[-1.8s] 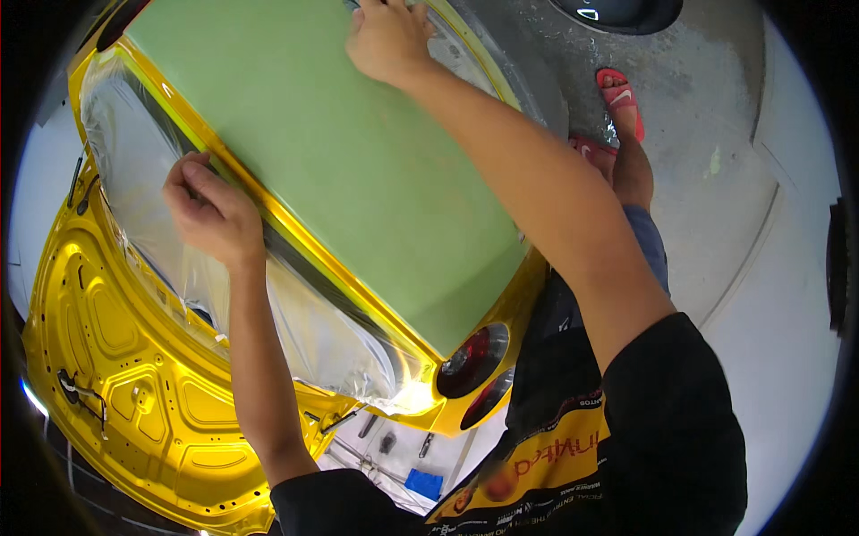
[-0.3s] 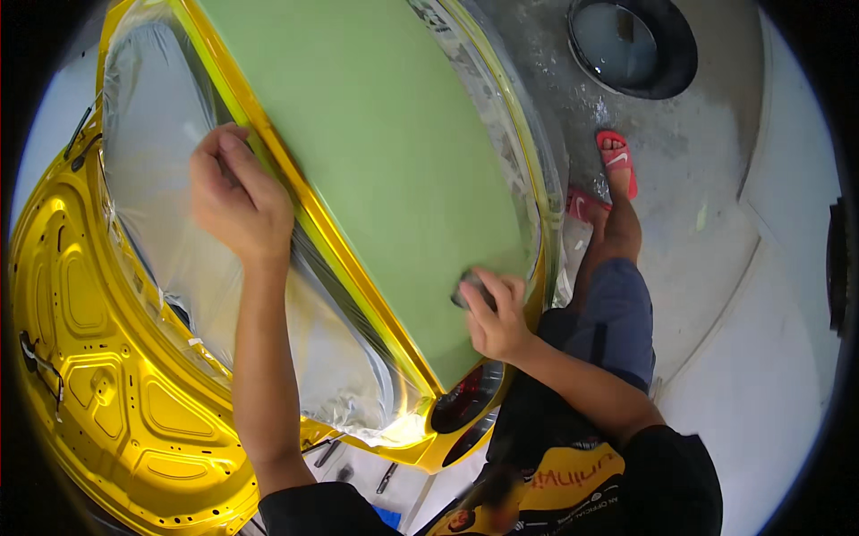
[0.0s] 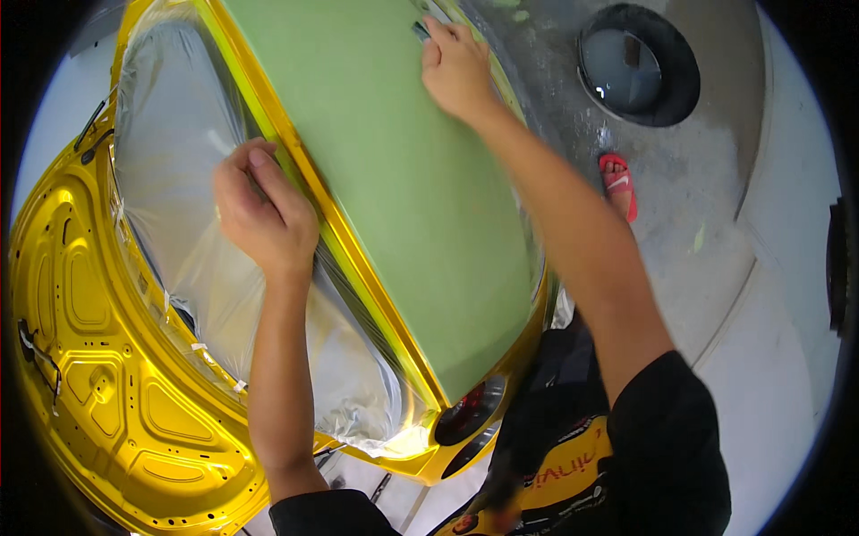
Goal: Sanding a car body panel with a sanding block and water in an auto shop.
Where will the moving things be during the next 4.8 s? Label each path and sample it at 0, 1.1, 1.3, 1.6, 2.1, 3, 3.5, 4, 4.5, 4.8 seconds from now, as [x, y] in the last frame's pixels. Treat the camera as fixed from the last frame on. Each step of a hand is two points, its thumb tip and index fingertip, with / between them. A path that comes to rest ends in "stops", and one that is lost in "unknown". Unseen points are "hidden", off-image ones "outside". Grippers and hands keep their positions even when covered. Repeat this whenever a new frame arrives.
small dark sanding block: [424, 29] outside [443, 157] outside hidden hidden outside [249, 4] [251, 5] outside
left hand: [252, 158]/[258, 153] [283, 222]/[284, 200] [289, 227]/[287, 205] [296, 229]/[292, 205] [296, 212]/[293, 190] [288, 183]/[279, 160] [296, 178]/[283, 157] [303, 186]/[291, 168] [310, 194]/[299, 177] [318, 195]/[307, 176]
right hand: [427, 70]/[423, 36] [371, 36]/[364, 5] [440, 164]/[432, 123] [345, 7]/outside outside [276, 44]/[257, 30] [251, 19]/[237, 3] [257, 31]/[237, 13] [256, 29]/[236, 15] [255, 22]/[236, 9]

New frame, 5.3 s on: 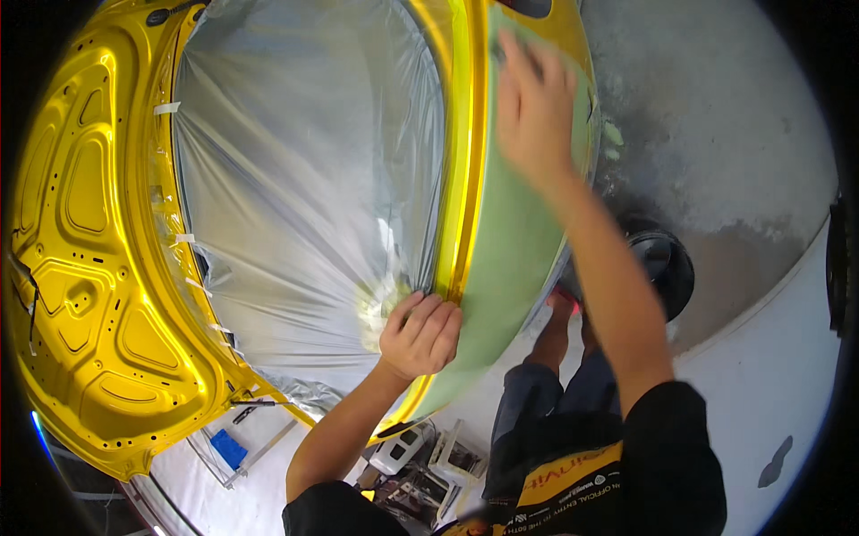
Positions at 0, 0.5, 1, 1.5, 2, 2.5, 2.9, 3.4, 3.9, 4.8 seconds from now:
small dark sanding block: [517, 54] [490, 192] [487, 215] [477, 258] [448, 358] [443, 365] [458, 311] [479, 220] [495, 193] [498, 282]
left hand: [446, 319]/[453, 312] [438, 323]/[445, 316] [438, 324]/[447, 316] [436, 318]/[444, 313] [427, 306]/[435, 303] [421, 308]/[430, 301] [417, 304]/[429, 299] [423, 312]/[433, 307] [428, 318]/[438, 311] [416, 323]/[430, 314]
right hand: [501, 93]/[494, 50] [487, 180]/[477, 149] [481, 208]/[480, 170] [469, 260]/[466, 231] [440, 350]/[439, 336] [441, 352]/[439, 338] [444, 309]/[451, 291] [466, 220]/[469, 191] [484, 181]/[477, 151] [485, 271]/[484, 250]

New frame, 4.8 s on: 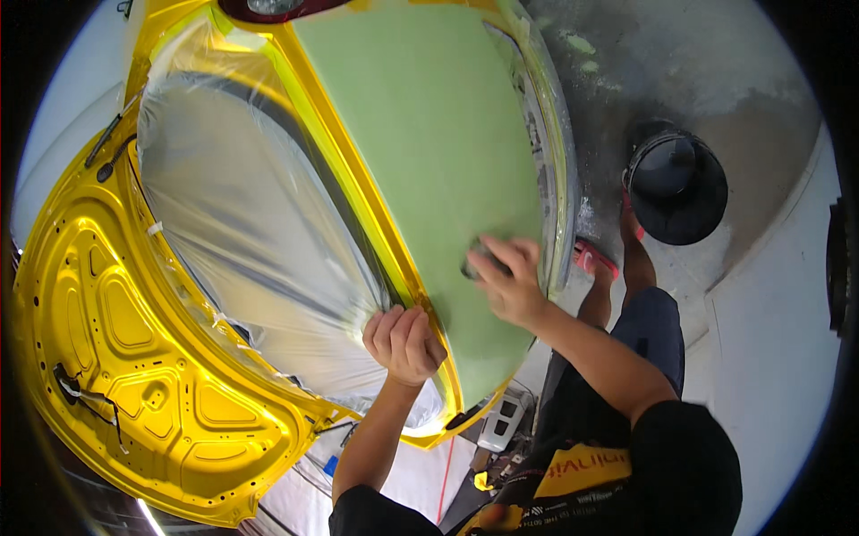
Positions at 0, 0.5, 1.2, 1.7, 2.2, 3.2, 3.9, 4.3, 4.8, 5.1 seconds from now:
small dark sanding block: [483, 260] [465, 242] hidden hidden [395, 78] [448, 65] [514, 230] [505, 153] [496, 41] [487, 34]
left hand: [414, 325]/[420, 315] [408, 323]/[413, 311] [429, 316]/[434, 310] [429, 315]/[431, 309] [417, 322]/[423, 312] [415, 322]/[422, 311] [413, 330]/[420, 318] stops
right hand: [468, 251]/[453, 232] [457, 233]/[454, 195] [407, 18]/outside [398, 53]/[393, 22] [412, 110]/[405, 75] [451, 73]/[453, 44] [505, 221]/[516, 197] [498, 134]/[505, 116] [487, 43]/[494, 36] [477, 21]/[482, 11]

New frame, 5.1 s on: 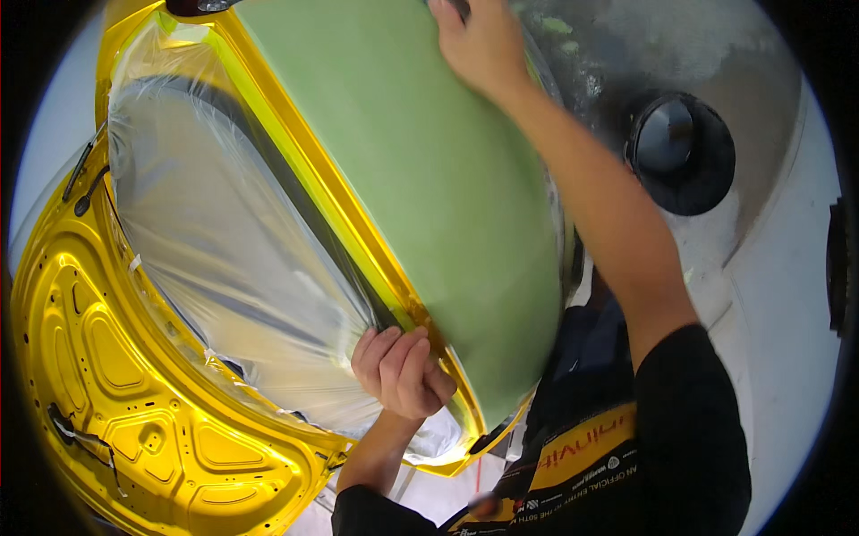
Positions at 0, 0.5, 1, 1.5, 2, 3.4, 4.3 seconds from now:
small dark sanding block: [454, 7] [392, 8] [325, 18] outside outside [493, 384] [529, 239]
left hand: [420, 352]/[424, 338] [422, 344]/[430, 327] [413, 342]/[415, 323] [423, 341]/[426, 327] [425, 333]/[431, 319] [407, 326]/[416, 310] [388, 313]/[390, 300]
right hand: outside outside [333, 7]/outside outside [413, 7]/outside [487, 374]/[486, 373] [523, 240]/[542, 218]

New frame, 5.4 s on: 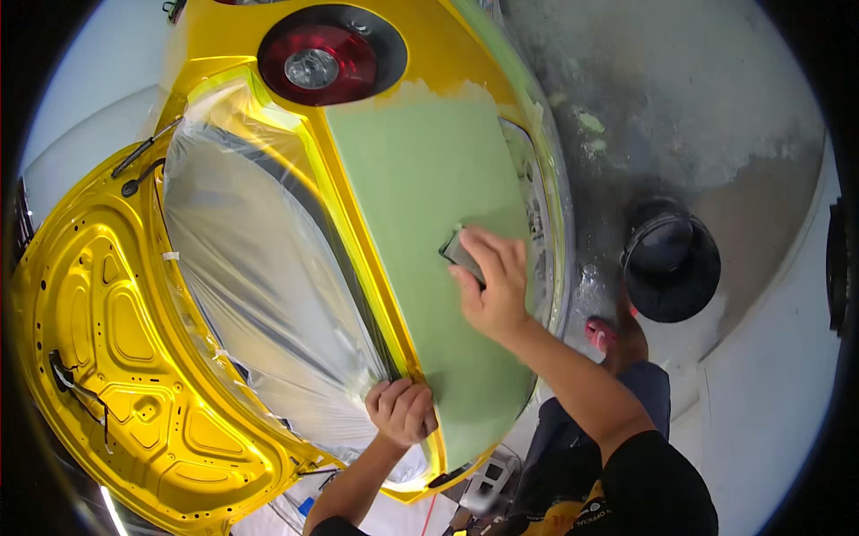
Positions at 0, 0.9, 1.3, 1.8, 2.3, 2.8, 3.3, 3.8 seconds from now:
small dark sanding block: [463, 255] [520, 85] [514, 83] [422, 79] [512, 62] [470, 175] [510, 307] [465, 357]
left hand: [424, 394]/[428, 389] [437, 386]/[440, 381] [443, 388]/[447, 382] [444, 392]/[446, 385] [448, 386]/[451, 380] [430, 388]/[435, 383] [422, 390]/[428, 386] [421, 391]/[427, 388]
right hand: [470, 204]/[481, 180] [492, 99]/[506, 81] [484, 85]/[498, 75] [412, 84]/[425, 62] [485, 65]/[502, 58] [466, 154]/[482, 137] [500, 292]/[514, 270] [457, 345]/[462, 325]

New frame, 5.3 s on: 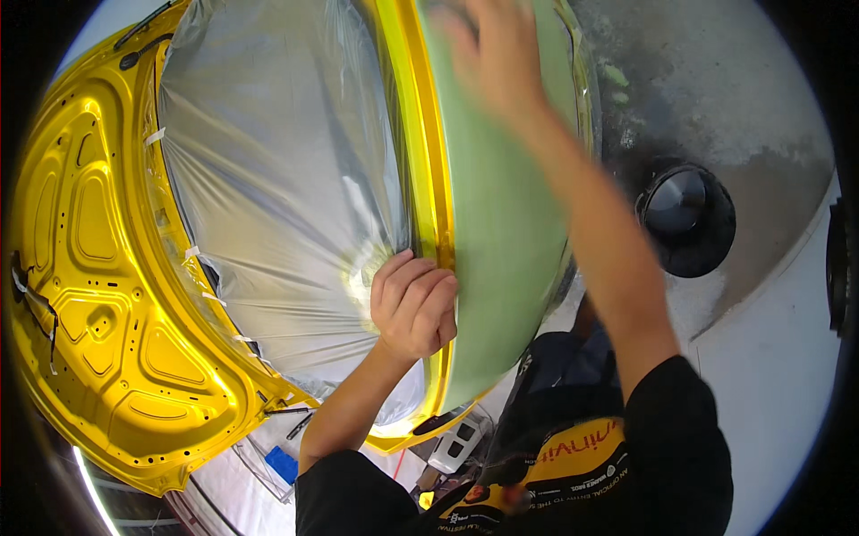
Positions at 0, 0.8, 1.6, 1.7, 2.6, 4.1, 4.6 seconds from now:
small dark sanding block: [450, 19] [514, 292] outside [513, 32] outside [483, 342] [540, 264]
left hand: [438, 285]/[447, 279] [424, 289]/[432, 282] [431, 286]/[442, 277] [426, 292]/[436, 283] [445, 290]/[455, 280] [430, 300]/[431, 286] [413, 297]/[420, 279]
right hand: [443, 50]/[440, 21] [504, 278]/[521, 256] outside [510, 19]/[519, 8] outside [476, 332]/[473, 322] [526, 244]/[549, 221]

